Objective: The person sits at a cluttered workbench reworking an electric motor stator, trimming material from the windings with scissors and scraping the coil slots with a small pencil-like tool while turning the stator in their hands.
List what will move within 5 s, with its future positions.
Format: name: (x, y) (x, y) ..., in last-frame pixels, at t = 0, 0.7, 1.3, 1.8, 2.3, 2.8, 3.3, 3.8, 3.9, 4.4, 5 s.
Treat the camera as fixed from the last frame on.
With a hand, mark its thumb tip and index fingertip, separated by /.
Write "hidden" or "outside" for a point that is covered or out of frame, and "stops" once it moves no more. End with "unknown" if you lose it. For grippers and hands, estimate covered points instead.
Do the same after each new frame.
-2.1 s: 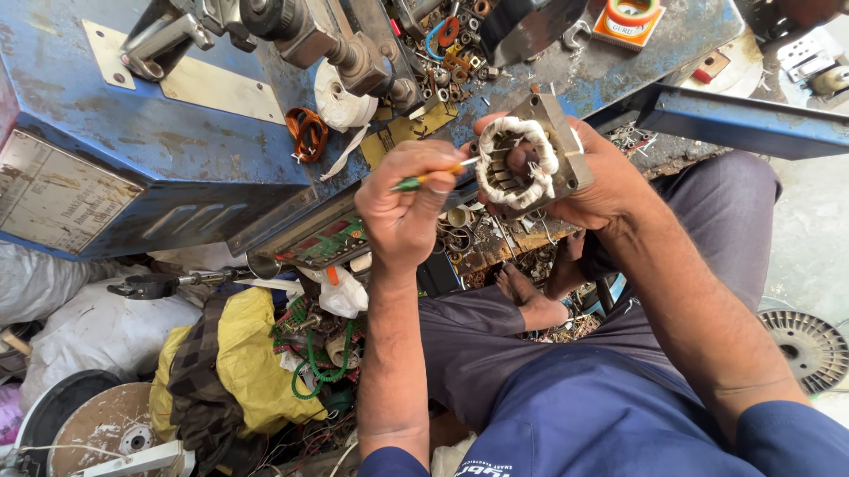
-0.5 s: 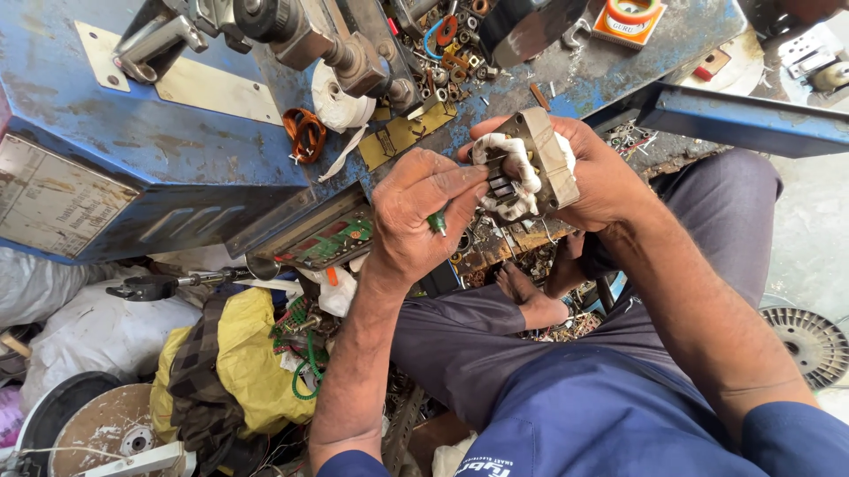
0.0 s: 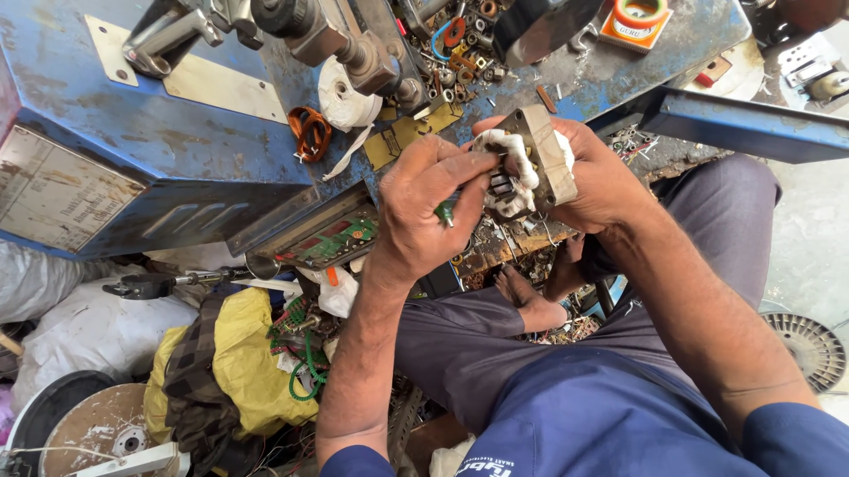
small green and orange screwdriver: (444, 212) (481, 212) (467, 205) (467, 209) (441, 217) (462, 244) (467, 231) hidden hidden hidden (458, 227)
left hand: (485, 178)/(487, 159) (485, 175)/(486, 156) (468, 169)/(474, 151) (474, 179)/(474, 157) (455, 178)/(446, 172) (453, 213)/(465, 181) (468, 192)/(468, 170) (471, 189)/(469, 159) (471, 187)/(469, 159) (477, 191)/(478, 165) (467, 194)/(468, 162)

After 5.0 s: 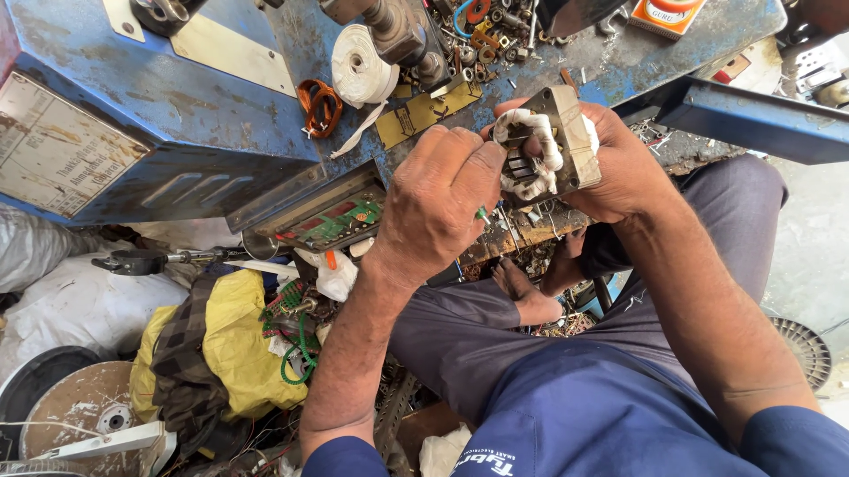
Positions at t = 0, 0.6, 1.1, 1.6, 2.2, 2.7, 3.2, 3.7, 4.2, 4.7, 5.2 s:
motor stator with white-wrapped windings: (545, 146) (544, 142) (548, 144) (560, 142) (606, 199) (650, 235) (646, 238) (625, 260) (625, 264) (628, 268) (612, 269)
small green and orange screwdriver: (480, 212) (488, 202) (480, 201) (472, 199) (516, 279) (364, 213) (383, 141) (448, 282) (494, 298) (543, 315) (528, 307)
left hand: (491, 179)/(496, 144) (491, 162)/(495, 135) (486, 172)/(501, 136) (481, 172)/(500, 145) (530, 256)/(556, 243) (404, 161)/(402, 167) (393, 113)/(388, 107) (458, 290)/(446, 265) (567, 300)/(565, 286) (554, 315)/(547, 307) (557, 305)/(551, 290)
right hand: (540, 152)/(508, 107) (536, 144)/(509, 107) (541, 144)/(512, 109) (545, 138)/(521, 103) (605, 186)/(568, 162) (627, 230)/(588, 176) (615, 238)/(583, 175) (661, 256)/(575, 194) (613, 253)/(582, 194) (619, 253)/(594, 194) (600, 255)/(571, 200)

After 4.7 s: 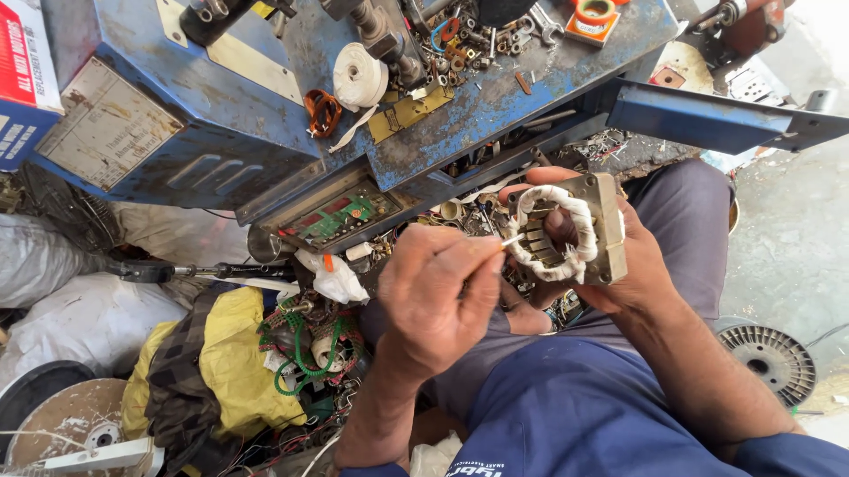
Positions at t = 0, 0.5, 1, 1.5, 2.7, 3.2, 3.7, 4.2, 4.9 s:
motor stator with white-wrapped windings: (566, 231) (554, 233) (553, 230) (604, 185) (580, 256) (591, 266) (584, 268) (584, 265) (579, 272)
small green and orange screwdriver: (488, 252) (478, 248) (467, 244) (419, 135) stops
small yellow insulation strip: hidden hidden hidden hidden (451, 246) (554, 259) hidden hidden (539, 289)
left hand: (498, 253)/(487, 238) (504, 252)/(494, 232) (476, 236)/(471, 227) (411, 141)/(411, 130) (454, 249)/(440, 233) (545, 270)/(545, 253) (543, 266)/(545, 256) (537, 298)/(553, 279) (530, 288)/(528, 282)
right hand: (556, 216)/(537, 174) (541, 219)/(520, 181) (564, 208)/(508, 191) (595, 183)/(574, 147) (572, 242)/(548, 214) (589, 252)/(563, 216) (578, 257)/(554, 220) (585, 251)/(555, 219) (572, 260)/(541, 238)

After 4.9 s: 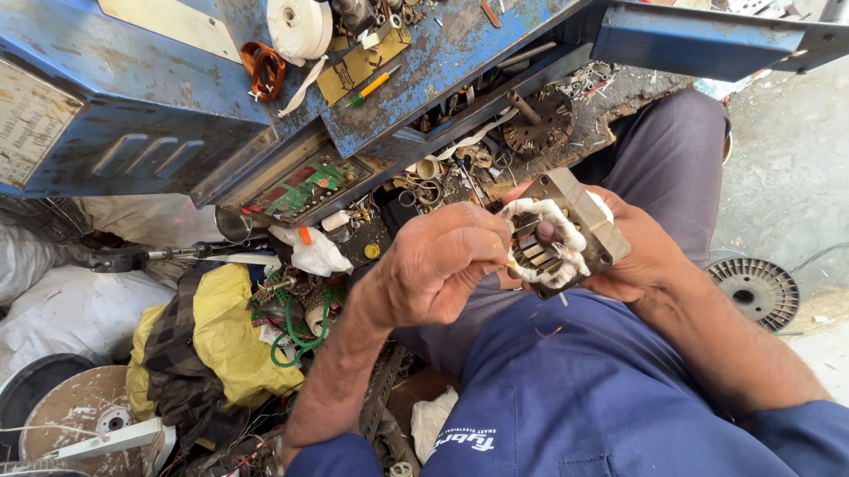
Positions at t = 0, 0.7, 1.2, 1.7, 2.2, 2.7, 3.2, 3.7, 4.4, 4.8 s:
motor stator with white-wrapped windings: (561, 233) (567, 239) (560, 234) (554, 235) (549, 231) (539, 221) (530, 206) (519, 203) (517, 196) (521, 197)
left hand: (503, 259)/(499, 253) (502, 249)/(498, 238) (513, 248)/(512, 236) (500, 241)/(499, 238) (499, 238)/(497, 231) (517, 271)/(491, 240) (485, 222)/(482, 210) (469, 210)/(466, 200) (470, 202)/(469, 196) (474, 209)/(476, 199)
right hand: (552, 221)/(518, 197) (567, 218)/(517, 194) (554, 223)/(519, 191) (547, 227)/(512, 191) (537, 226)/(511, 187) (535, 207)/(507, 175) (521, 195)/(495, 161) (514, 194)/(488, 159) (509, 184)/(486, 152) (510, 184)/(492, 156)

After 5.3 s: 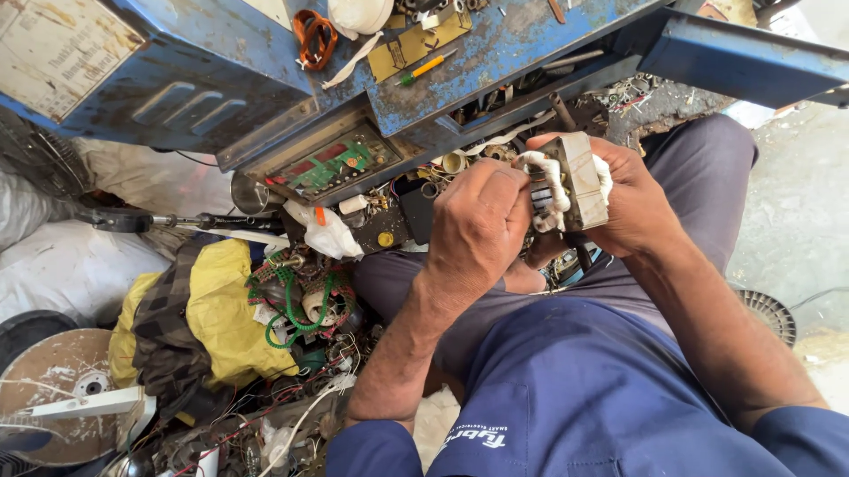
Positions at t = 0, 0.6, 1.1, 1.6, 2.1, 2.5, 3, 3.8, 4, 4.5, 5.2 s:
motor stator with white-wrapped windings: (562, 184) (573, 184) (581, 169) (580, 94) (536, 8) (524, 3) outside (510, 11) (510, 15) (509, 12) outside
small yellow insulation strip: hidden hidden hidden hidden (434, 1) outside outside outside hidden hidden hidden
left hand: (524, 187)/(522, 180) (517, 209)/(533, 184) (521, 216)/(542, 201) (520, 128)/(527, 119) (426, 33)/(427, 13) outside outside outside outside (439, 12)/(436, 6) (508, 18)/(510, 11)
right hand: (559, 172)/(539, 146) (569, 170)/(541, 143) (579, 161)/(541, 139) (566, 79)/(528, 57) outside outside outside outside outside outside outside

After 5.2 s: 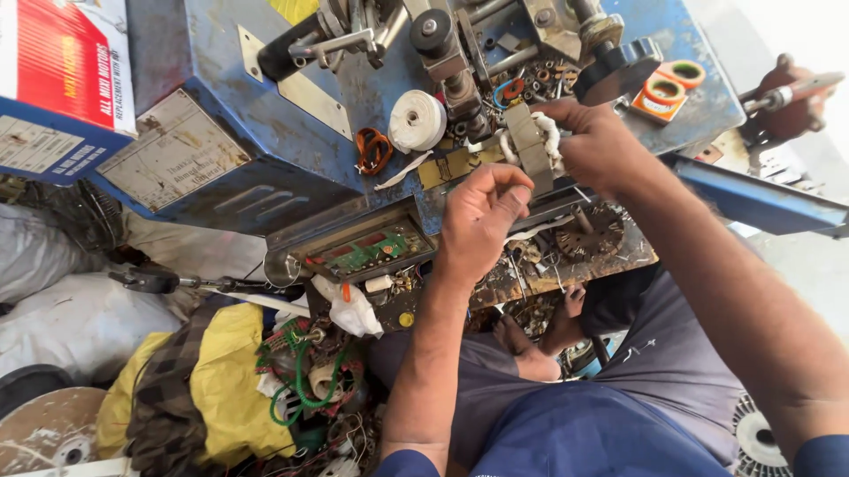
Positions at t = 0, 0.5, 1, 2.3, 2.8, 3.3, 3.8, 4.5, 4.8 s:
orange-handled scissors: (667, 80) (671, 59) (666, 76) (560, 243) (553, 246) (532, 237) (535, 232) (711, 87) (680, 85)
small yellow insulation strip: hidden hidden (496, 182) (515, 218) (513, 209) (510, 201) (510, 196) (493, 180) (496, 168)
left hand: (527, 189)/(529, 184) (537, 173)/(539, 168) (487, 188)/(487, 174) (502, 213)/(488, 196) (503, 219)/(501, 200) (504, 212)/(505, 199) (506, 208)/(508, 197) (491, 188)/(487, 173) (492, 179)/(487, 166)
right hand: (539, 144)/(524, 120) (669, 65)/(674, 60) (672, 85)/(668, 42) (558, 270)/(545, 222) (551, 281)/(540, 222) (540, 264)/(525, 207) (538, 255)/(525, 201) (711, 95)/(731, 86) (690, 85)/(689, 62)

